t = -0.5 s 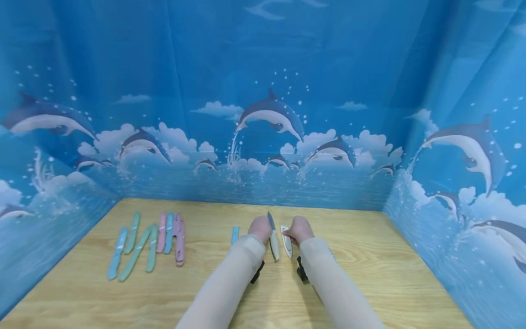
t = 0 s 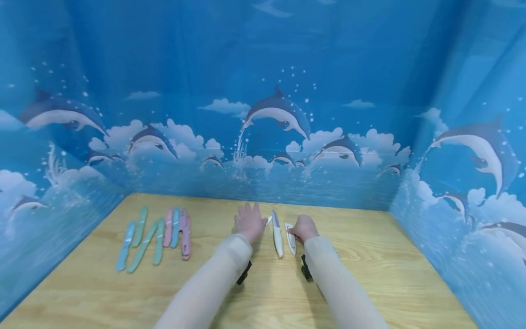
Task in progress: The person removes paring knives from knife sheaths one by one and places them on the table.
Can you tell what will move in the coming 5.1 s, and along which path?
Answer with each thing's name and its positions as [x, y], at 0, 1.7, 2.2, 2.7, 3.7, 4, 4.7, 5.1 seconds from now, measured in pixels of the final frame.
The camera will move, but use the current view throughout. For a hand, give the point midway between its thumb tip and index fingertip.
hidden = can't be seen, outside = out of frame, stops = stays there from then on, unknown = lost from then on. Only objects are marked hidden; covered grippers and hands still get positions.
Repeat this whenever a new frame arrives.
pink knife with dark blade: [186, 243] hidden hidden hidden [259, 237] [264, 244] [266, 247] [267, 247]
wide pink knife sheath: [183, 220] [186, 219] [189, 215] [209, 200] [267, 232] [274, 241] [279, 245] [279, 244]
left hand: [260, 211] [184, 235] [188, 223] [198, 219] [256, 242] [263, 249] [266, 254] [268, 252]
right hand: [289, 234] [290, 234] [289, 232] [291, 209] [266, 237] [272, 245] stops

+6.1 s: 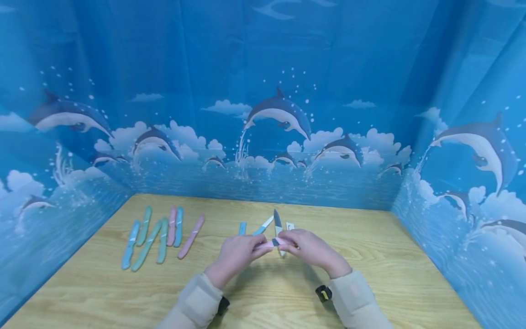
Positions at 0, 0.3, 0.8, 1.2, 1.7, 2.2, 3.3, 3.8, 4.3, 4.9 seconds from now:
wide pink knife sheath: [284, 241] [284, 241] [289, 239] [289, 239] [290, 238] [292, 238] [296, 238] [297, 238] [299, 237] [303, 236]
right hand: [276, 244] [277, 245] [281, 241] [283, 242] [284, 242] [285, 242] [289, 242] [290, 241] [293, 239] [296, 237]

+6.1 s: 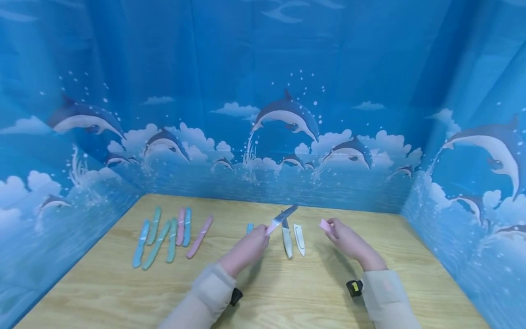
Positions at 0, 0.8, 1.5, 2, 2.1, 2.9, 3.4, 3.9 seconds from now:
pink knife with dark blade: hidden [312, 226] [314, 229] [312, 227] [313, 226] [314, 221] [319, 235] [319, 235]
wide pink knife sheath: [325, 226] [330, 227] [331, 234] [331, 233] [332, 234] [333, 237] stops
right hand: [326, 227] [330, 234] [330, 241] [333, 243] [333, 243] stops

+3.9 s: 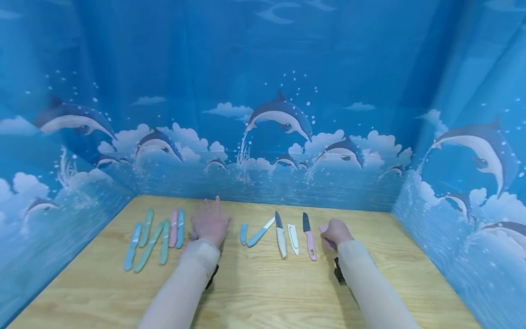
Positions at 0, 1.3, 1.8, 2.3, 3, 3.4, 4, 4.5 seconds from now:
pink knife with white blade: hidden [196, 234] [198, 232] [216, 229] [242, 225] [266, 234] [278, 243] [281, 245]
slim pink knife sheath: hidden [204, 223] [203, 224] [224, 222] [256, 220] [283, 231] [288, 242] [290, 244]
left hand: [224, 207] [195, 232] [195, 231] unknown
right hand: [323, 239] [324, 239] [324, 238] [330, 218] [297, 221] [284, 229] [284, 244] [286, 247]

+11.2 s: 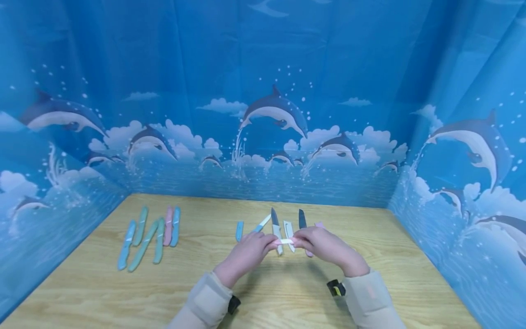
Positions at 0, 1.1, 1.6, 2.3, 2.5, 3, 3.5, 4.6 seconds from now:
pink knife with white blade: [280, 241] [280, 241] [279, 240] [279, 240] [279, 241] [278, 241] [278, 240] [295, 220]
slim pink knife sheath: [296, 241] [298, 240] [298, 239] [299, 240] [299, 239] [300, 239] [303, 238] [343, 216]
left hand: [279, 246] [278, 246] [277, 246] [277, 245] [277, 244] [277, 245] [276, 244] [291, 229]
right hand: [292, 246] [294, 245] [294, 246] [294, 245] [294, 245] [295, 245] [298, 242] [340, 215]

